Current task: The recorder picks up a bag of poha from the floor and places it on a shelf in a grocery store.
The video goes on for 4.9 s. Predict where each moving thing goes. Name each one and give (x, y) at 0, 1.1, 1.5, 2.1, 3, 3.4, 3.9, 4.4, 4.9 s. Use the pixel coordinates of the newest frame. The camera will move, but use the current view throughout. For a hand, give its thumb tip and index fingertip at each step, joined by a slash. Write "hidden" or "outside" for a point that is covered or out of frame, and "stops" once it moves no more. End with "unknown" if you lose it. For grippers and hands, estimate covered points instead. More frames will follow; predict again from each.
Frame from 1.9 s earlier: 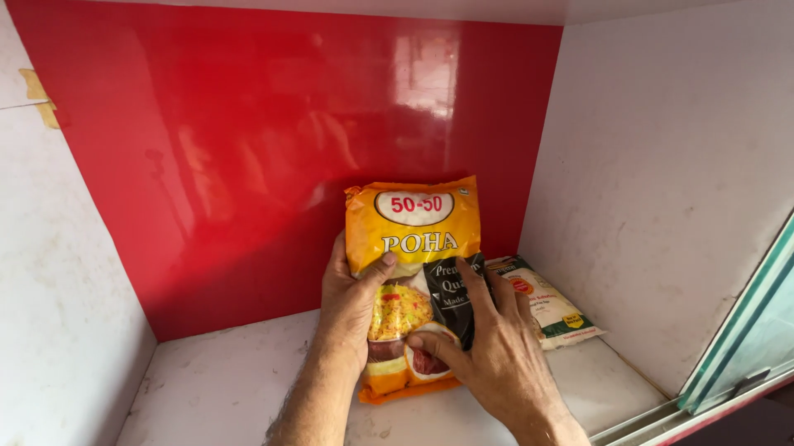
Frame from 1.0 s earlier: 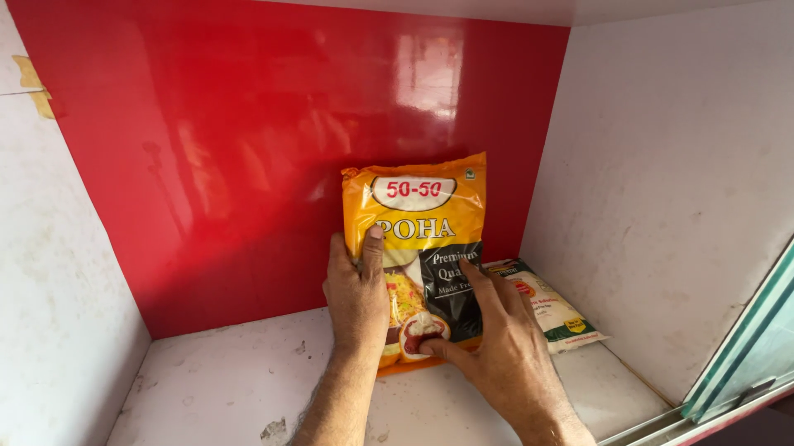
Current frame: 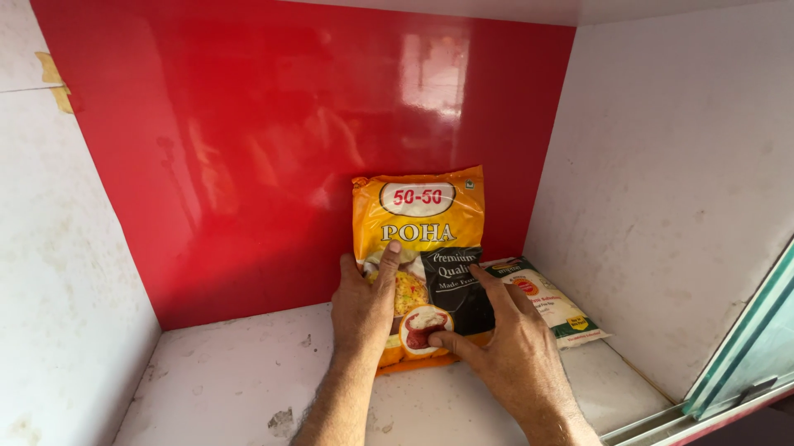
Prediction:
left hand: (397, 247)/(373, 265) (375, 251)/(362, 268) (384, 256)/(362, 268) (380, 252)/(365, 268) (384, 258)/(355, 256) (389, 256)/(355, 255) (399, 256)/(356, 254) (397, 254)/(356, 249) (394, 255)/(346, 248)
right hand: (422, 341)/(479, 264) (433, 309)/(474, 265) (437, 310)/(470, 263) (436, 318)/(464, 265) (440, 312)/(466, 261) (441, 311)/(467, 266) (439, 310)/(464, 267) (443, 305)/(467, 267) (450, 309)/(466, 279)

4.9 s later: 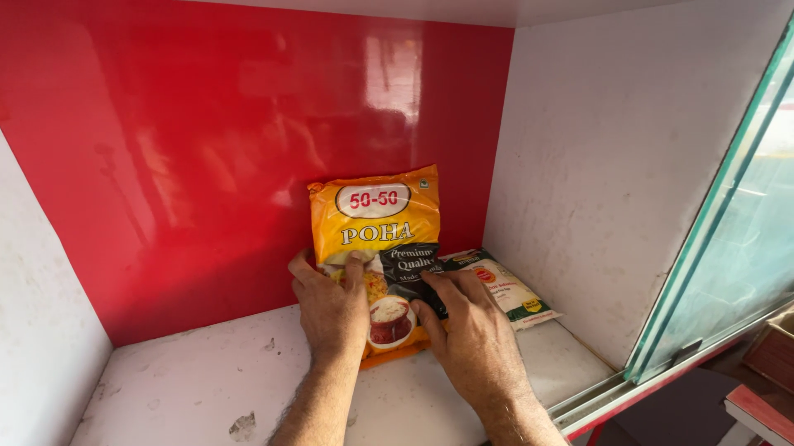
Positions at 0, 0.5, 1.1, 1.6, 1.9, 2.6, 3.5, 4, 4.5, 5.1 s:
orange poha bag: (381, 265) (389, 270) (366, 294) (366, 294) (366, 294) hidden hidden hidden hidden hidden
left hand: (356, 258)/(306, 254) (370, 273)/(324, 249) (463, 319)/(443, 288) outside/(663, 430) outside outside unknown
right hand: (415, 306)/(429, 274) (425, 347)/(452, 283) (487, 380)/(520, 305) outside outside unknown

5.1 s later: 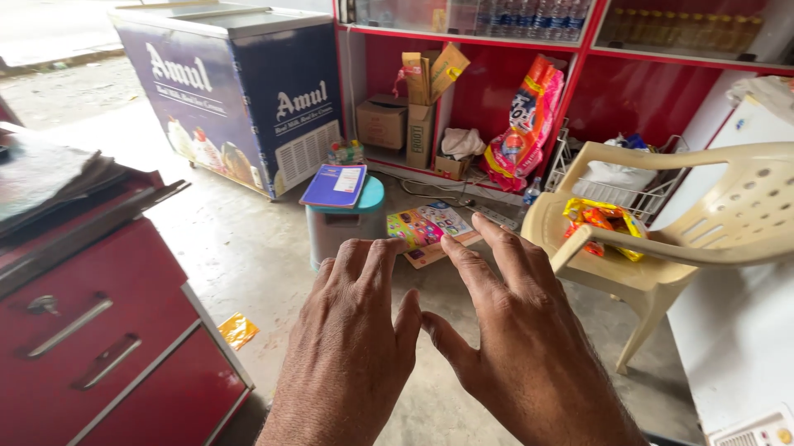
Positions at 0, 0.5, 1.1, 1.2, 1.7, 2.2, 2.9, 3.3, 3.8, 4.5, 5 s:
left hand: (413, 295)/(389, 244) (490, 285)/(471, 235) (546, 278)/(541, 240) (559, 284)/(553, 249) (590, 312)/(590, 281) (632, 366)/(634, 330) (649, 408)/(653, 373) (662, 432)/(669, 399) (653, 440)/(662, 406) outside/(681, 420) outside/(694, 445)
right hand: (430, 322)/(456, 235) (508, 315)/(532, 234) (558, 307)/(594, 248) (568, 313)/(610, 255) (616, 342)/(665, 298) (649, 395)/(703, 368) (657, 428)/(709, 417) outside/(711, 442) outside outside outside

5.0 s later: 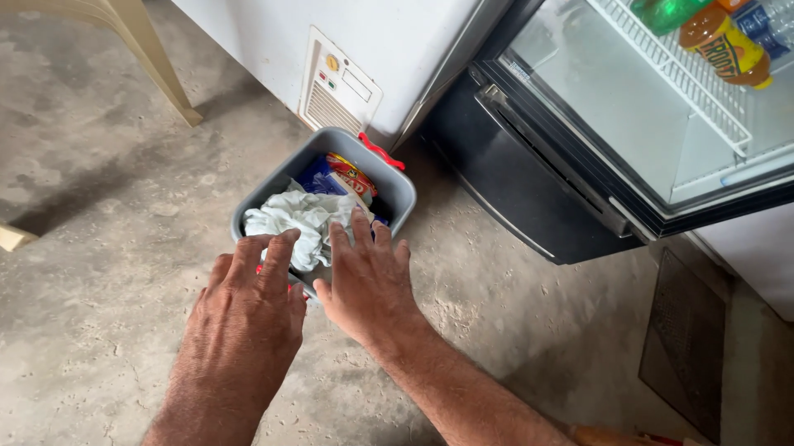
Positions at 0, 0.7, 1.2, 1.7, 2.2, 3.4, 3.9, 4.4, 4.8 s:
grey bin with red handles: (325, 208) (325, 208) (330, 215) (337, 224) (312, 243) (227, 264) (233, 265) (231, 267) (222, 268)
crumpled white cloth: (298, 225) (298, 225) (298, 225) (292, 230) (261, 251) (186, 295) (196, 293) stops
left hand: (300, 295)/(292, 228) (302, 298)/(296, 236) (297, 303)/(284, 248) (270, 309)/(261, 257) (224, 308)/(215, 264) (161, 373)/(162, 319) (187, 379)/(170, 331) (206, 342)/(174, 333) (199, 345)/(138, 326)
right hand: (317, 288)/(340, 223) (309, 302)/(318, 250) (277, 325)/(278, 270) (286, 293)/(287, 270) (255, 317)/(250, 294) (202, 378)/(194, 343) (258, 251)/(234, 194) (254, 208)/(239, 159) (266, 188)/(230, 152)

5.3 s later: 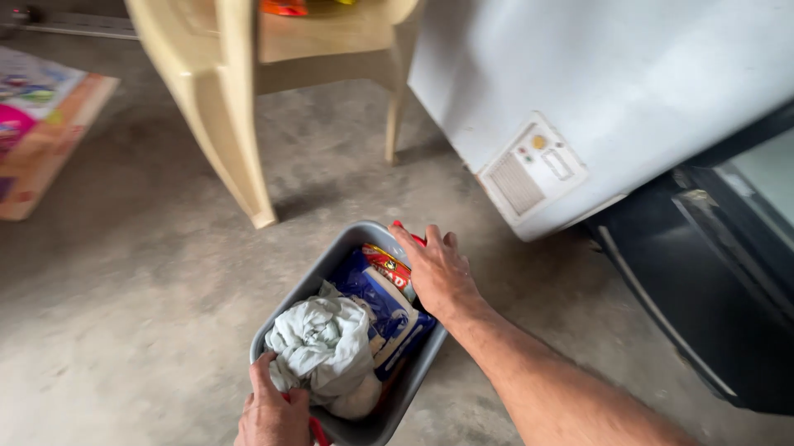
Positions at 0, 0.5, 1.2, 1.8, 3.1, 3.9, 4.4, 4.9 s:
grey bin with red handles: (350, 332) outside outside outside stops
crumpled white cloth: (323, 349) outside outside outside outside outside outside outside
left hand: (297, 392)/(266, 355) outside outside outside outside outside outside outside
right hand: (420, 261)/(393, 226) (228, 404)/(186, 353) outside outside outside outside outside outside

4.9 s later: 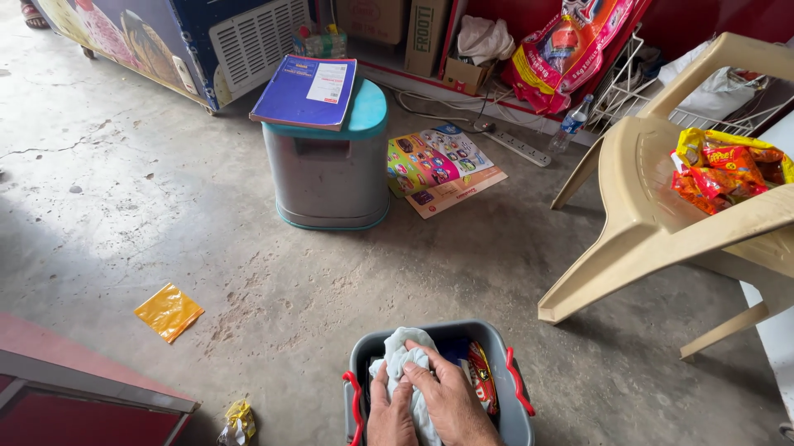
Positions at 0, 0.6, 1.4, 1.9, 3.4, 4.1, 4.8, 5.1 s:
crumpled white cloth: (407, 362) (408, 355) (401, 355) (405, 348) (404, 349) (397, 347) stops
left hand: (406, 373)/(389, 360) (389, 365)/(391, 349) (374, 357)/(398, 348) (382, 368)/(400, 360) (390, 361)/(393, 346) (380, 355)/(397, 341) (401, 375)/(393, 358) (398, 375)/(392, 352)
right hand: (409, 362)/(405, 347) (401, 354)/(411, 345) (398, 372)/(392, 354) (398, 369)/(396, 343) (408, 376)/(416, 368) (403, 357)/(412, 348) (405, 349)/(414, 352) (411, 363)/(418, 346)

